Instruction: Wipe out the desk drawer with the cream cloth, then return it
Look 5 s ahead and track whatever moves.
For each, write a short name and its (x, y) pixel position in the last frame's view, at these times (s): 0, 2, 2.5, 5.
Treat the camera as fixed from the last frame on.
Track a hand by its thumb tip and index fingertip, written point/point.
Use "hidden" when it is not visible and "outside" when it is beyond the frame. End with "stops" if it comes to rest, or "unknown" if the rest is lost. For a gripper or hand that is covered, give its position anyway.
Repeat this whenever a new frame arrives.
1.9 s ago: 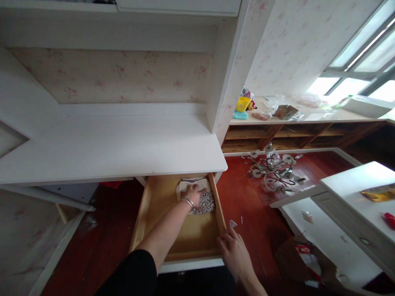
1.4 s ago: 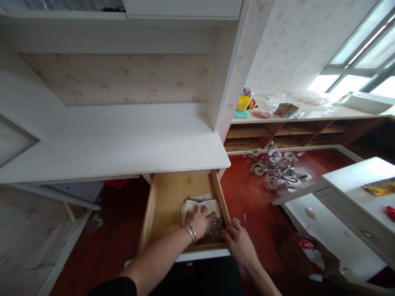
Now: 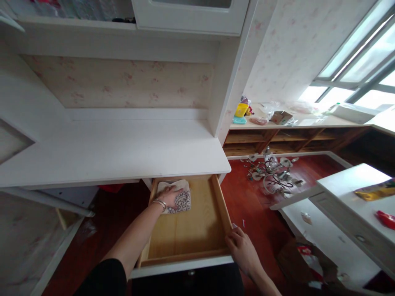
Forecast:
cream cloth with brown pattern: (175, 197) hidden (174, 222) hidden

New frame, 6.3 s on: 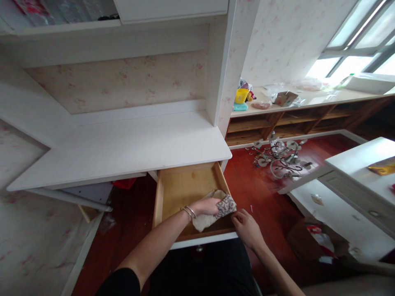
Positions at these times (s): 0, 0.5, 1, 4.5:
cream cloth with brown pattern: (214, 209) (205, 224) hidden (221, 208)
left hand: (220, 216)/(224, 214) (207, 233)/(210, 235) unknown
right hand: (235, 216)/(232, 222) (237, 217)/(234, 223) (236, 217)/(234, 224) (242, 211)/(238, 211)

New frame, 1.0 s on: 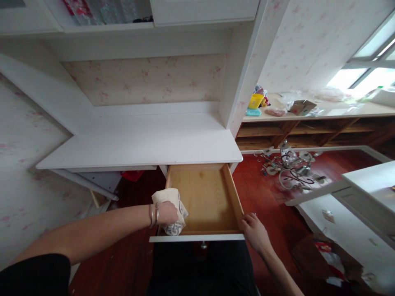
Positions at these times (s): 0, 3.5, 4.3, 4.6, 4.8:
cream cloth with brown pattern: hidden (229, 208) (195, 208) (182, 209) (173, 209)
right hand: (244, 219)/(241, 225) (250, 214)/(245, 213) (250, 217)/(245, 219) stops

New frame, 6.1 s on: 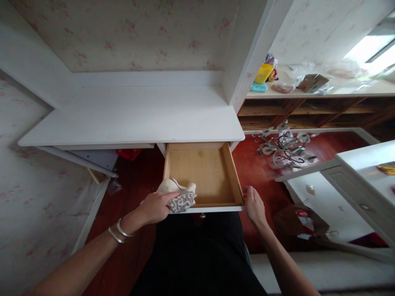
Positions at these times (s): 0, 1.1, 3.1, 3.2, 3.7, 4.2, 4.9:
cream cloth with brown pattern: (177, 196) (241, 183) (147, 218) (142, 221) (141, 200) (159, 196) (171, 157)
wooden desk drawer with white front: (200, 176) (198, 176) (200, 178) (200, 178) (198, 165) (197, 150) (196, 144)
left hand: (169, 204)/(182, 195) (240, 193)/(253, 190) (133, 230)/(135, 213) (135, 225)/(133, 212) (133, 201)/(129, 196) (155, 193)/(155, 188) (168, 153)/(169, 150)
right hand: (250, 188)/(243, 191) (246, 197)/(244, 193) (239, 215)/(238, 219) (236, 214)/(235, 218) (222, 180)/(221, 182) (215, 148)/(215, 148) (234, 122)/(234, 121)

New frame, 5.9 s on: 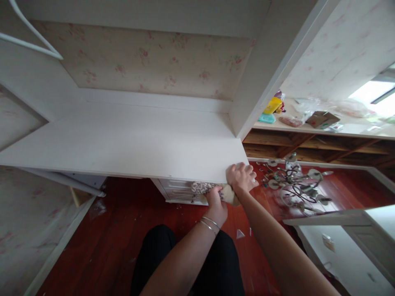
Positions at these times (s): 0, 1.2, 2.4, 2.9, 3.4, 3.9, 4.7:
cream cloth with brown pattern: (214, 192) (172, 190) (216, 196) (191, 196) (172, 191) (214, 195) (191, 195)
left hand: (221, 187)/(218, 185) (173, 186)/(172, 181) (217, 192)/(218, 190) (193, 192)/(193, 190) (174, 188)/(173, 182) (216, 191)/(216, 186) (194, 193)/(193, 190)

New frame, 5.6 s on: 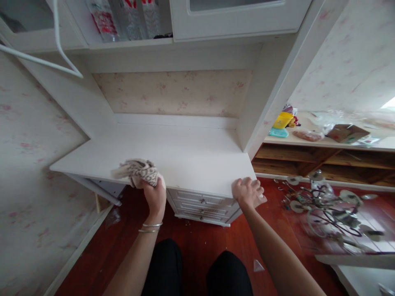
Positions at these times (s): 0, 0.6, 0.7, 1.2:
cream cloth with brown pattern: (137, 172) (183, 164) stops
left hand: (162, 178)/(154, 171) (182, 175)/(191, 166) (182, 176)/(191, 165) (157, 172)/(154, 169)

